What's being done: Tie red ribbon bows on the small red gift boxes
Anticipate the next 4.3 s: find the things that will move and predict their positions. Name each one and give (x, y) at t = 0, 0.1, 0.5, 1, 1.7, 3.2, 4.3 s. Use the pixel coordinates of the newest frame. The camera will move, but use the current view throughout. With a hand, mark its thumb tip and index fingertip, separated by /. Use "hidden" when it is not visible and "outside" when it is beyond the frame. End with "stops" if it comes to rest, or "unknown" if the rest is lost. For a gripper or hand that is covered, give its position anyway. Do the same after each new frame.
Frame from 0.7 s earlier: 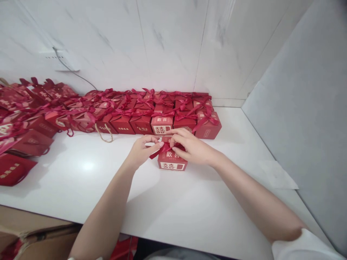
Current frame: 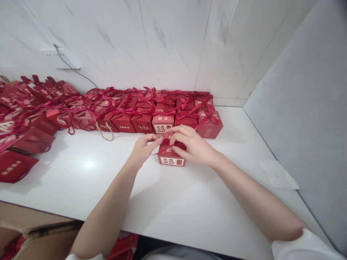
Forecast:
small red gift box with ribbon bow: (172, 152) (172, 152) (170, 152) (170, 151) (172, 152) (188, 149) (181, 139)
left hand: (164, 138)/(159, 145) (164, 138)/(158, 145) (160, 136)/(157, 142) (170, 141)/(163, 133) (170, 165)/(164, 126) (182, 163)/(176, 134) (167, 139)/(166, 130)
right hand: (175, 147)/(173, 147) (178, 142)/(175, 141) (174, 155)/(174, 158) (173, 163)/(172, 169) (186, 152)/(180, 133) (188, 162)/(200, 133) (191, 153)/(193, 138)

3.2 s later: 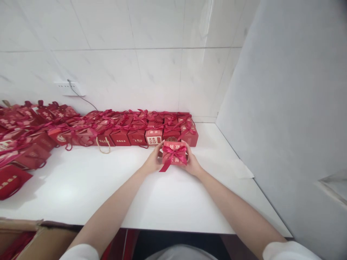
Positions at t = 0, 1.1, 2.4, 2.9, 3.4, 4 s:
small red gift box with ribbon bow: (174, 153) (169, 146) (172, 146) stops
left hand: (170, 164)/(165, 143) (158, 146)/(157, 141) (163, 150)/(166, 143) (169, 155)/(157, 138) (163, 148)/(167, 144) (163, 147)/(168, 144)
right hand: (174, 163)/(183, 141) (177, 156)/(179, 146) (180, 155)/(182, 141) (179, 159)/(184, 142) (180, 153)/(181, 140) (180, 153)/(179, 143)

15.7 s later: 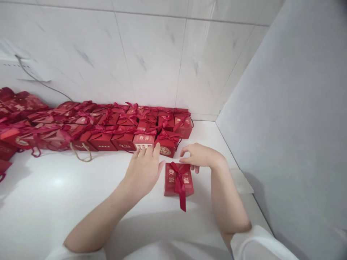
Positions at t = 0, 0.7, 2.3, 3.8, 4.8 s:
small red gift box with ribbon bow: (178, 179) (163, 168) (161, 170) (161, 167) (166, 177)
left hand: (164, 164)/(161, 146) (145, 160)/(155, 154) (156, 157)/(151, 160) (158, 164)/(150, 148) (151, 168)/(151, 168)
right hand: (182, 160)/(182, 160) (175, 157)/(180, 163) (163, 203)/(171, 206) (173, 165)/(174, 158) (186, 166)/(180, 161)

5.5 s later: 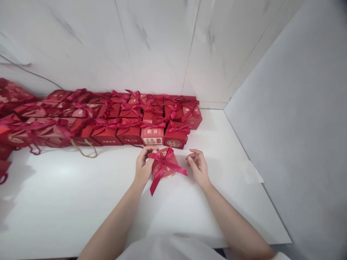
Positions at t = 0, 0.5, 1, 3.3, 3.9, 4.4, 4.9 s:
left hand: (156, 153)/(156, 151) (162, 159)/(164, 156) (150, 173)/(149, 166) unknown
right hand: (190, 158)/(190, 151) (187, 165)/(184, 159) (184, 175)/(177, 165) unknown

